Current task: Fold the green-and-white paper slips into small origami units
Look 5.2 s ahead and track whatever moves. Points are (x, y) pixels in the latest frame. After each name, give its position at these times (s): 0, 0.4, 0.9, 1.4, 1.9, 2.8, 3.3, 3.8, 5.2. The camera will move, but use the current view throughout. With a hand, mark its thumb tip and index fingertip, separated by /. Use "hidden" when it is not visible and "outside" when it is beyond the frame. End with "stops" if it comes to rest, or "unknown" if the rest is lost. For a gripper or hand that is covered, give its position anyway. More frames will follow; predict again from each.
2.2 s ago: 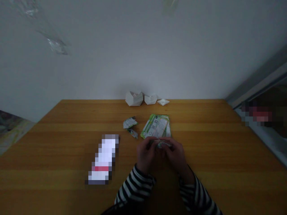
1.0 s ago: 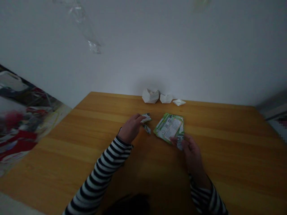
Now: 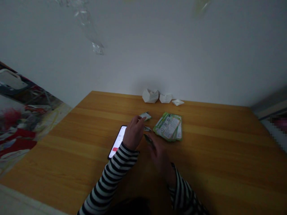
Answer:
small folded green-and-white paper unit: (148, 139) (104, 148) (107, 143) hidden hidden hidden hidden hidden hidden
left hand: (143, 124)/(147, 117) (139, 123)/(142, 119) (108, 147)/(106, 142) (140, 130)/(139, 126) (160, 129)/(155, 127) (154, 131)/(159, 124) stops
right hand: (150, 145)/(148, 134) (157, 140)/(153, 130) (165, 138)/(162, 132) (165, 136)/(165, 130) (164, 136)/(167, 127) (164, 136)/(167, 127) (164, 136)/(167, 127) (166, 136)/(167, 128) (167, 136)/(167, 129)

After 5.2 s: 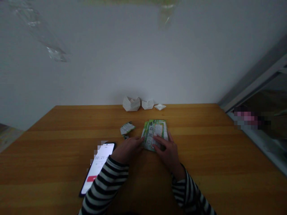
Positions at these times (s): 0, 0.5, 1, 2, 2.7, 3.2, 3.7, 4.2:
green-and-white printed paper slip: (153, 136) (154, 136) (153, 135) (153, 145) stops
right hand: (154, 145)/(153, 138) (153, 149)/(152, 137) (155, 145)/(152, 139) (160, 152)/(159, 154) (159, 153)/(161, 153) (159, 150)/(160, 156) (158, 152)/(162, 157) (159, 151)/(163, 157)

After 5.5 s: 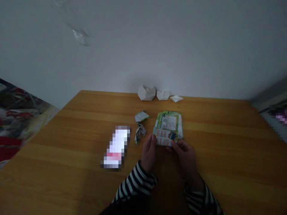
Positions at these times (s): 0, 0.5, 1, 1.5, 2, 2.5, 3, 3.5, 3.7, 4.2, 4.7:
green-and-white printed paper slip: (166, 138) (165, 139) (167, 141) (168, 142) (166, 145) (164, 144) (164, 145) (166, 141) (166, 141) (165, 139) (167, 137)
left hand: (156, 136)/(160, 137) (157, 136)/(159, 140) (159, 138)/(161, 139) (160, 138)/(162, 138) (163, 141)/(162, 137) (159, 138)/(162, 140) (158, 137)/(160, 138) (164, 140)/(166, 143) (168, 145)/(167, 142) (165, 142)/(166, 139) (165, 142)/(167, 145)
right hand: (171, 142)/(174, 148) (172, 142)/(173, 141) (176, 140)/(174, 138) (177, 141)/(175, 137) (173, 145)/(172, 147) (171, 145)/(168, 146) (169, 145)/(168, 148) (173, 142)/(171, 145) stops

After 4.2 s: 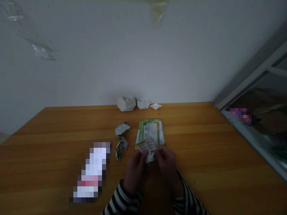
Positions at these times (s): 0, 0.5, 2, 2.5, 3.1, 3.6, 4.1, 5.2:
green-and-white printed paper slip: (148, 149) (149, 147) (150, 146) (149, 148) (147, 149) (147, 150) (152, 156) (150, 158)
left hand: (148, 153)/(149, 148) (147, 152)/(150, 155) (145, 153)/(147, 152) (145, 152)/(146, 148) (140, 150)/(137, 141) (140, 150)/(143, 146) (147, 154)/(150, 150) (146, 154)/(147, 160)
right hand: (155, 151)/(156, 156) (154, 150)/(156, 155) (153, 151)/(152, 151) (152, 151)/(155, 155) (150, 152)/(154, 158) (150, 152)/(154, 158) (153, 153)/(152, 154) (152, 153)/(150, 159)

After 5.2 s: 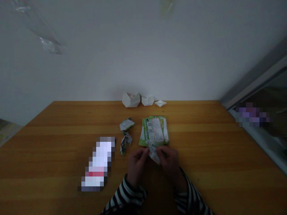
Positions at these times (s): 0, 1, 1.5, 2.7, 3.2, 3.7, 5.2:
green-and-white printed paper slip: (154, 154) (154, 152) (155, 150) (153, 154) (153, 155) (146, 157) (149, 151)
left hand: (151, 150)/(151, 156) (155, 152)/(156, 152) (158, 153)/(159, 148) (149, 150)/(151, 150) (149, 149)/(152, 147) (144, 148)/(146, 147) (154, 155)/(154, 151)
right hand: (157, 150)/(155, 155) (158, 150)/(155, 156) (160, 149)/(158, 156) (156, 150)/(153, 143) (156, 149)/(152, 146) (152, 152)/(148, 151) (156, 152)/(155, 154)

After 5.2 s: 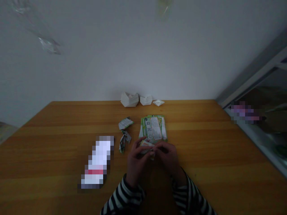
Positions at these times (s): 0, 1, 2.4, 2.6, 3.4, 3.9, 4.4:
green-and-white printed paper slip: (148, 148) (144, 150) (146, 154) (146, 154) (147, 150) (146, 154) (153, 144)
left hand: (152, 152)/(152, 148) (143, 145)/(143, 152) (146, 148)/(144, 155) (145, 147)/(139, 152) (152, 148)/(150, 144) (145, 147)/(150, 143) (144, 144)/(145, 147)
right hand: (154, 149)/(153, 151) (150, 150)/(149, 147) (151, 151)/(152, 160) (151, 151)/(153, 160) (153, 150)/(154, 159) (151, 151)/(154, 161) (158, 145)/(158, 152)

